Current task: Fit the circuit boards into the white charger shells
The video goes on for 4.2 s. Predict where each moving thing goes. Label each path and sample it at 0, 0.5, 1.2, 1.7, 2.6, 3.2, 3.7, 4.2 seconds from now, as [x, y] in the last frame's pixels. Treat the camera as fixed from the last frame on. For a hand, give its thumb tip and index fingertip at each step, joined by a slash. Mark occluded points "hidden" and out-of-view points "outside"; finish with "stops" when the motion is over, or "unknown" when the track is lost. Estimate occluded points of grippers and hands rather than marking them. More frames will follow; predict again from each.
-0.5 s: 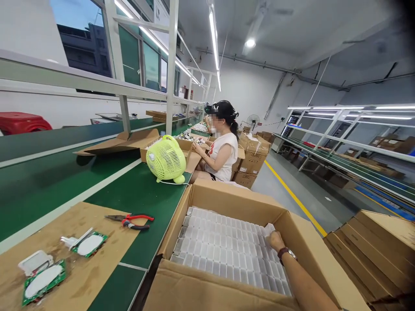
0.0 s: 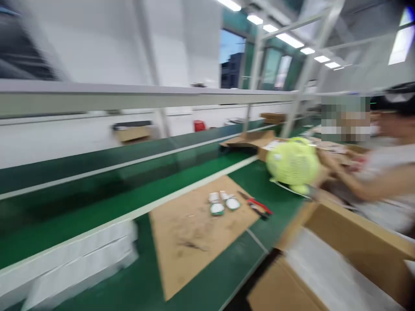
long row of white charger shells: [73, 270] [73, 270] [73, 270] [73, 270] [71, 268] [73, 266] [57, 272] outside
short row of white charger shells: hidden [108, 279] [108, 279] [108, 279] [101, 280] [90, 284] [63, 299] outside

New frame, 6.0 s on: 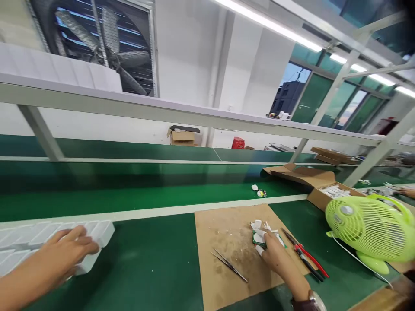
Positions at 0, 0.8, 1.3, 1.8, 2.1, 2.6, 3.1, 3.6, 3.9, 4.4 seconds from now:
white charger shell: [88, 257] [138, 242] [139, 245] [140, 247] [140, 249] [139, 250] [137, 256] [143, 250] stops
green circuit board with white plug: [261, 239] [173, 236] [173, 236] [173, 236] [173, 236] [166, 244] [168, 239] [153, 247] stops
green circuit board with white plug: [260, 193] [260, 193] [236, 189] [239, 227] [239, 231] stops
left hand: [96, 252]/[91, 258] [138, 248]/[143, 226] unknown
right hand: [260, 250]/[253, 237] [204, 211]/[206, 202] [235, 189]/[239, 186] [238, 222]/[238, 209] [177, 252]/[175, 231] [173, 251]/[169, 231] [176, 245]/[174, 225] [165, 256]/[158, 233] [163, 254]/[153, 232] [165, 254]/[154, 230]

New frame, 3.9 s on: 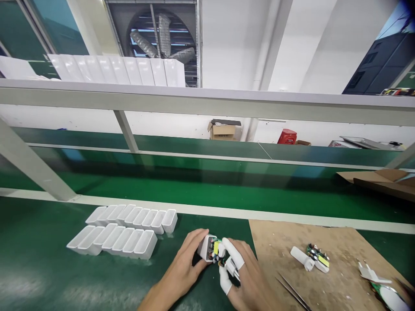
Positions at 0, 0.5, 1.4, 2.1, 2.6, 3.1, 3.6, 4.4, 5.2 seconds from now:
white charger shell: [207, 248] [209, 250] [210, 251] [211, 249] [216, 251] [214, 249] [220, 255] [219, 250] [221, 244]
left hand: [205, 256]/[209, 233] [208, 257]/[212, 236] [210, 258]/[213, 238] [209, 255]/[210, 229] [211, 262]/[201, 225] [205, 247]/[202, 223] [220, 269]/[205, 233] [220, 268]/[209, 231] [215, 253]/[210, 234]
right hand: [232, 264]/[224, 239] [233, 263]/[222, 236] [234, 266]/[224, 239] [223, 265]/[210, 248] [225, 261]/[213, 245] [222, 261]/[214, 244] [225, 247]/[217, 249] [226, 247]/[223, 243] [232, 255]/[222, 249]

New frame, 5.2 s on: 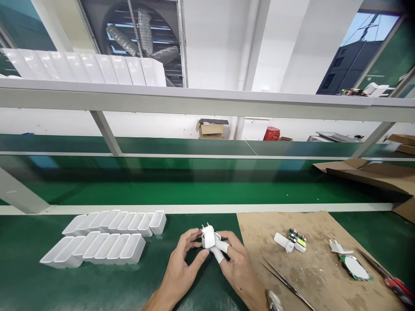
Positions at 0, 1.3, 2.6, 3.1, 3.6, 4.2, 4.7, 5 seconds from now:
white charger shell: [209, 239] [211, 245] [224, 220] [230, 223] stops
green circuit board with white plug: [209, 238] [210, 245] [224, 218] [231, 221] stops
green circuit board with white plug: [297, 238] [297, 238] [297, 238] [297, 238] [298, 226] [225, 262] [219, 255] [215, 247]
white charger shell: [158, 222] [158, 222] [158, 222] [158, 222] [156, 222] [197, 245] [198, 246] [204, 247]
left hand: [203, 248]/[198, 231] [206, 256]/[212, 242] [225, 227]/[227, 225] [226, 228]/[227, 216] [155, 229]/[158, 228] [197, 254]/[199, 234] [195, 261]/[195, 224] [200, 257]/[201, 225]
right hand: [219, 248]/[210, 243] [208, 261]/[215, 229] [242, 254]/[236, 227] [310, 274]/[299, 263] [299, 240]/[295, 222] [228, 273]/[223, 247] [232, 266]/[224, 242] [229, 258]/[221, 235]

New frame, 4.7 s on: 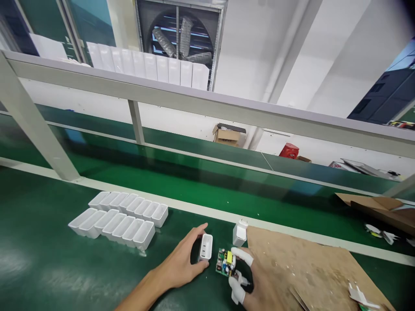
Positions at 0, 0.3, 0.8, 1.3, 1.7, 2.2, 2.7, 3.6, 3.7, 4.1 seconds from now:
green circuit board with white plug: [226, 263] [226, 253] [226, 252] [228, 251] [227, 252] [218, 255] [215, 250] [216, 252] [215, 253] [220, 250]
white charger shell: [206, 248] [213, 250] [215, 252] [215, 251] [215, 251] [219, 256] [217, 253] [216, 254] [216, 255] [221, 253]
left hand: [201, 262]/[207, 225] [207, 259]/[214, 228] [207, 260]/[215, 229] [210, 260]/[215, 229] [211, 260]/[216, 229] [213, 261]/[215, 228] [210, 252]/[205, 223] [220, 270]/[209, 230] [221, 272]/[210, 231] [214, 254]/[219, 249]
right hand: [238, 278]/[232, 251] [239, 269]/[235, 244] [239, 269]/[237, 240] [238, 265]/[235, 244] [237, 268]/[232, 250] [229, 267]/[219, 250] [221, 263]/[211, 251] [222, 252]/[211, 251] [222, 252]/[211, 251] [219, 260]/[225, 244]

